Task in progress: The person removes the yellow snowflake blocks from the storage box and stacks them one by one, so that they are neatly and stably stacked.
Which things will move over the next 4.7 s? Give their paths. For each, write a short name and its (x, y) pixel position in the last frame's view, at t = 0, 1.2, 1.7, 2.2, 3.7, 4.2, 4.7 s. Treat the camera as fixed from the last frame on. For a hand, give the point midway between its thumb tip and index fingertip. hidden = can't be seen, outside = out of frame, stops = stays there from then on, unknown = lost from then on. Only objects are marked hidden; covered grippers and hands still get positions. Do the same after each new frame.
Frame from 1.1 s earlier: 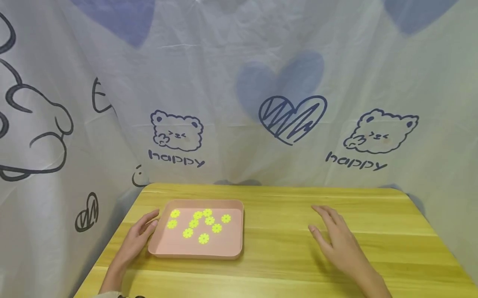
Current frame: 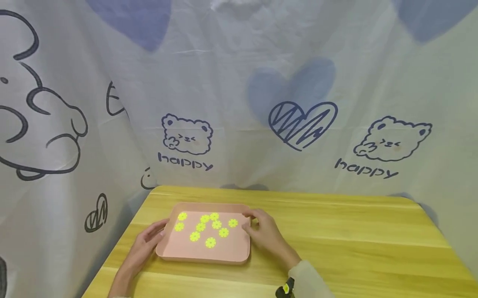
yellow snowflake block: (233, 223) (233, 224) (234, 223) (242, 212) (274, 220) (275, 225) (279, 226)
right hand: (241, 216) (231, 219) (231, 217) (240, 205) (271, 218) (271, 221) (275, 223)

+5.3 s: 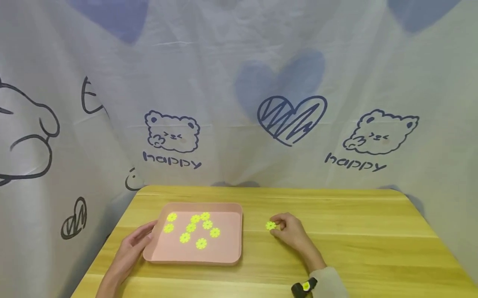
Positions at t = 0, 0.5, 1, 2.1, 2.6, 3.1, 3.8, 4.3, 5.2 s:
yellow snowflake block: (215, 233) (215, 233) (215, 233) (215, 233) (215, 233) (214, 232) (214, 233) (219, 227) (244, 224)
right hand: (268, 222) (267, 222) (267, 219) (225, 219) (217, 223) (214, 228) (213, 228) (218, 221) (241, 221)

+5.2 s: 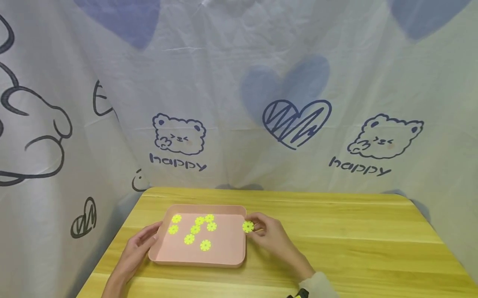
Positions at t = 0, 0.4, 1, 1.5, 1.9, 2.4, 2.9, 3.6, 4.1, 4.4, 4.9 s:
yellow snowflake block: (248, 226) (259, 222) (275, 221) (277, 224) (277, 226) stops
right hand: (245, 223) (256, 219) (272, 218) (274, 221) (273, 223) stops

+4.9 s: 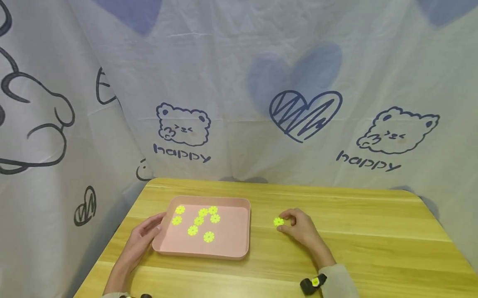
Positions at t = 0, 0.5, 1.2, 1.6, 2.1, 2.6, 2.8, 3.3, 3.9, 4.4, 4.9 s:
right hand: (275, 218) (275, 218) (275, 218) (275, 218) (257, 215) (229, 219) (223, 220) (213, 227) (213, 232) stops

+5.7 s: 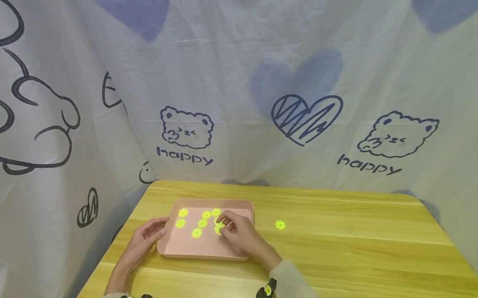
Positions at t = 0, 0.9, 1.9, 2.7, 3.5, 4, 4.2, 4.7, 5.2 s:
yellow snowflake block: (220, 228) (236, 227) (255, 228) (273, 227) (283, 220) (282, 222) stops
right hand: (219, 223) (235, 223) (254, 224) (270, 223) (279, 218) stops

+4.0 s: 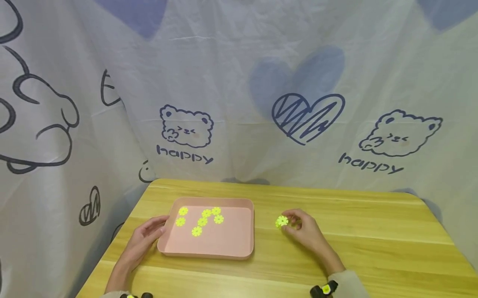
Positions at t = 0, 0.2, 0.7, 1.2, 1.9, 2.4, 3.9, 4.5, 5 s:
right hand: (278, 218) (278, 217) (277, 219) (277, 219) (277, 220) (277, 220) (277, 219) (278, 218) (270, 212)

